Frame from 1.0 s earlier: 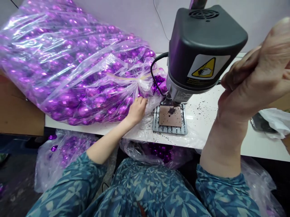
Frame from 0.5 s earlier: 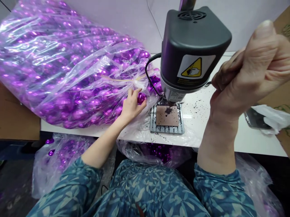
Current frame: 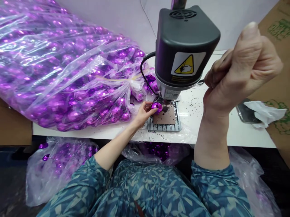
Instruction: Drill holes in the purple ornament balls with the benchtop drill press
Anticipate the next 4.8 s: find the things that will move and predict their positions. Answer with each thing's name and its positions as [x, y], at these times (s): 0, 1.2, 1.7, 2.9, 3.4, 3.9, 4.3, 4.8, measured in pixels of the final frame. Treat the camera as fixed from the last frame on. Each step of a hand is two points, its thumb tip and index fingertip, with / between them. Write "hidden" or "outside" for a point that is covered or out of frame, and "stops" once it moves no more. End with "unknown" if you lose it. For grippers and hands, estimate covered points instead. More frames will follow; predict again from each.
shiny purple ornament ball: [157, 107] [165, 112] [165, 112] hidden hidden hidden hidden hidden
shiny purple ornament ball: hidden hidden hidden hidden [137, 93] [148, 104] [153, 109] [154, 110]
drill press feed lever: [202, 81] [200, 85] [198, 90] [202, 78] [202, 78] [202, 81] [201, 82] [202, 83]
left hand: [158, 108]/[152, 104] [167, 118]/[163, 108] [167, 117]/[163, 108] [159, 158]/[160, 149] [143, 100]/[145, 93] [143, 97]/[147, 99] [149, 104]/[154, 104] [155, 107]/[155, 108]
right hand: [257, 28]/[215, 69] [250, 57]/[214, 92] [235, 90]/[215, 107] [252, 13]/[217, 67] [252, 27]/[215, 74] [255, 26]/[214, 69] [254, 30]/[217, 71] [261, 35]/[219, 77]

